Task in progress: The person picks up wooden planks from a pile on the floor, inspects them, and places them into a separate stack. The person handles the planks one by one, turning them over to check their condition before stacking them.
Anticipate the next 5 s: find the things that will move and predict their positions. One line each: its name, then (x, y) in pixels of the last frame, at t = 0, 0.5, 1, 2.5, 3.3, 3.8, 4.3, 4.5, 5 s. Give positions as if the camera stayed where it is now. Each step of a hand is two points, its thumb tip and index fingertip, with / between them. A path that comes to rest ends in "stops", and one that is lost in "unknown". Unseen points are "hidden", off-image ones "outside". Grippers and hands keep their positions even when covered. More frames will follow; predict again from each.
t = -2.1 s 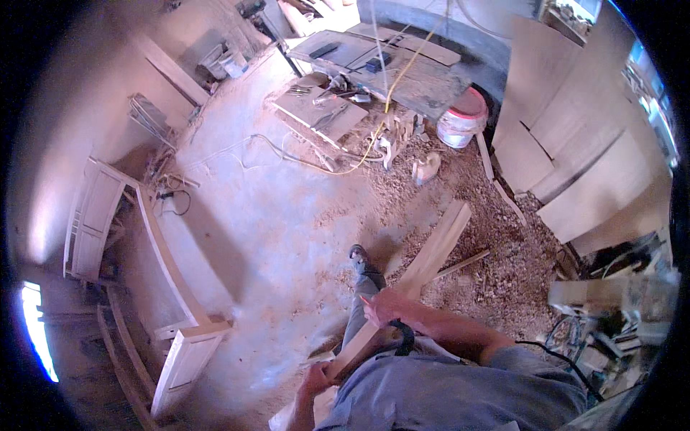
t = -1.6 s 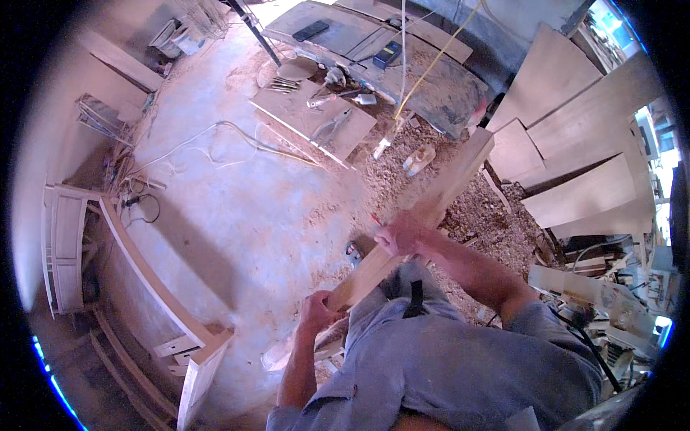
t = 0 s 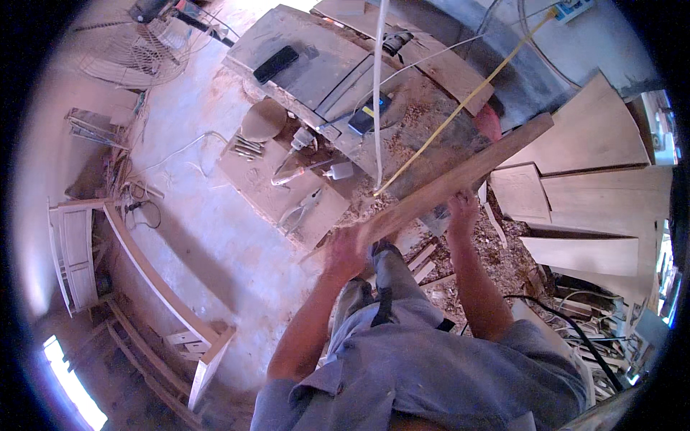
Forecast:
long wooden plank with notched end: (436, 192) (408, 198) hidden hidden hidden hidden hidden hidden hidden
left hand: (363, 249)/(358, 226) (316, 319)/(302, 311) (335, 341)/(332, 339) (378, 347)/(382, 342) outside outside outside stops
right hand: (452, 197)/(458, 188) (436, 204)/(440, 194) (252, 284)/(249, 270) (310, 397)/(307, 396) outside outside outside stops

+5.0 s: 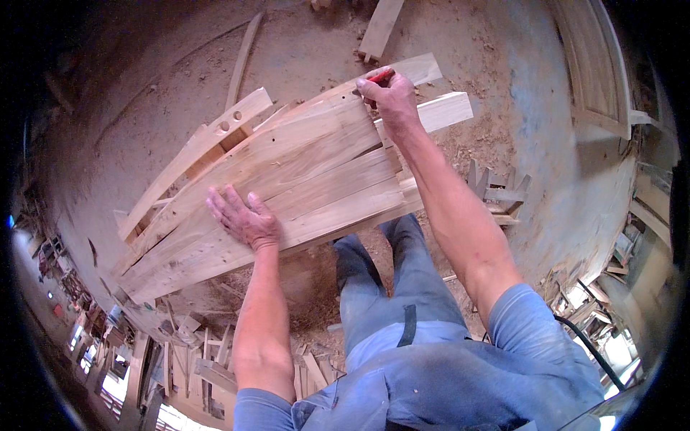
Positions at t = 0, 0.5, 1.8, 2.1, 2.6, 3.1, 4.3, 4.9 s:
red carpenter's pencil: (377, 79) (376, 77) (416, 177) (416, 180) (420, 206) (391, 255) (165, 332) (149, 337)
left hand: (252, 194)/(228, 186) (252, 195)/(227, 187) (252, 193)/(226, 185) (251, 194)/(227, 186) (252, 194)/(227, 185) (263, 206)/(234, 193) (305, 363)/(307, 360) (267, 367)/(270, 366)
right hand: (357, 82)/(365, 80) (357, 80)/(366, 78) (400, 184)/(408, 183) (401, 187)/(408, 186) (409, 213)/(417, 212) (382, 264)/(391, 259) (160, 332)/(160, 329) (146, 335)/(145, 334)

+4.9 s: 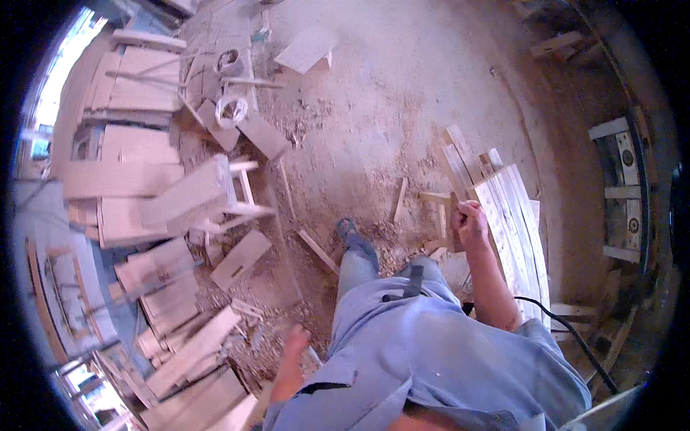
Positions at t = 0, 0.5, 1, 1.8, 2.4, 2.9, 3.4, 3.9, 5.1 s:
red carpenter's pencil: (463, 219) (438, 150) hidden hidden (436, 138) (467, 164) (454, 177) (457, 174) (482, 160)
left hand: (301, 332)/(296, 331) (289, 129)/(283, 120) (294, 131)/(288, 130) (448, 11)/(445, 10) (513, 94)/(514, 103) (524, 218)/(524, 234) (499, 229)/(496, 243) stops
right hand: (459, 204)/(465, 207) (439, 138)/(442, 141) (508, 114)/(509, 118) (392, 216)/(390, 215) (436, 151)/(434, 145) (463, 169)/(461, 164) (460, 187)/(456, 182) (463, 182)/(461, 179) (486, 170)/(483, 165)

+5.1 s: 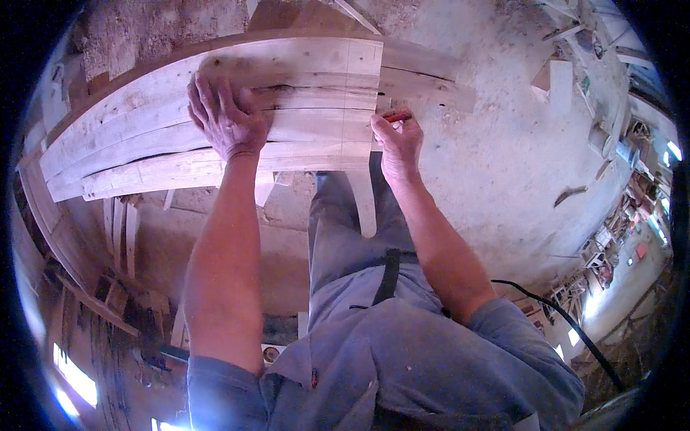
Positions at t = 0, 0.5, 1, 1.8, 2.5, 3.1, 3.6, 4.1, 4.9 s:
red carpenter's pencil: (395, 117) (390, 137) (390, 136) (392, 124) (403, 49) hidden hidden hidden hidden
left hand: (246, 91)/(226, 75) (246, 90)/(226, 74) (245, 90)/(224, 73) (245, 90)/(225, 75) (245, 91)/(225, 73) (244, 92)/(223, 77) (260, 98)/(238, 77) (406, 178)/(385, 160) (474, 88)/(455, 79)
right hand: (374, 116)/(383, 116) (372, 137)/(379, 138) (372, 139)/(380, 138) (372, 126)/(380, 125) (380, 50)/(388, 51) (451, 115)/(456, 116) (493, 241)/(491, 247) (566, 152)/(568, 156) (607, 73)/(607, 77)

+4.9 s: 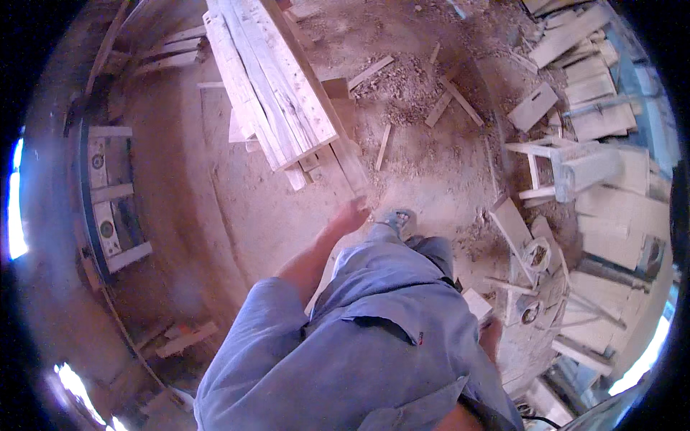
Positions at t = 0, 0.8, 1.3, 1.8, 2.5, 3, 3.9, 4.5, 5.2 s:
left hand: (371, 209)/(370, 198) (372, 161)/(364, 165) (358, 70)/(351, 75) outside/(291, 3) outside outside stops
right hand: (501, 316)/(498, 318) (536, 99)/(541, 103) (503, 42)/(506, 42) outside outside outside outside outside outside

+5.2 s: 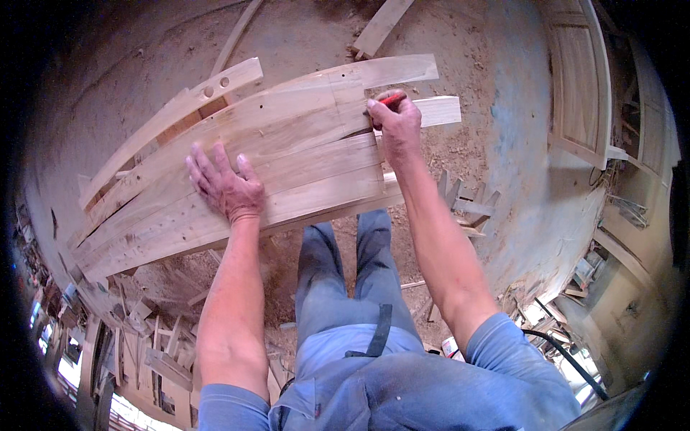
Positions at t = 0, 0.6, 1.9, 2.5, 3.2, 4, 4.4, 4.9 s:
red carpenter's pencil: (389, 99) (389, 75) (433, 150) hidden hidden hidden hidden hidden
long pale knotty wooden plank: (237, 219) (237, 219) (237, 219) (198, 221) (197, 222) (216, 257) (279, 277) (290, 280)
left hand: (243, 159)/(219, 143) (241, 159)/(219, 144) (248, 158)/(223, 144) (248, 170)/(217, 157) (184, 226)/(193, 232) (208, 273)/(210, 266) (260, 300)/(258, 284) (290, 319)/(282, 294)
right hand: (371, 105)/(378, 106) (368, 80)/(376, 81) (418, 143)/(415, 143) (394, 138)/(396, 123) (406, 154)/(405, 146) (412, 225)/(410, 223) (472, 254)/(471, 252) (467, 289)/(464, 286)

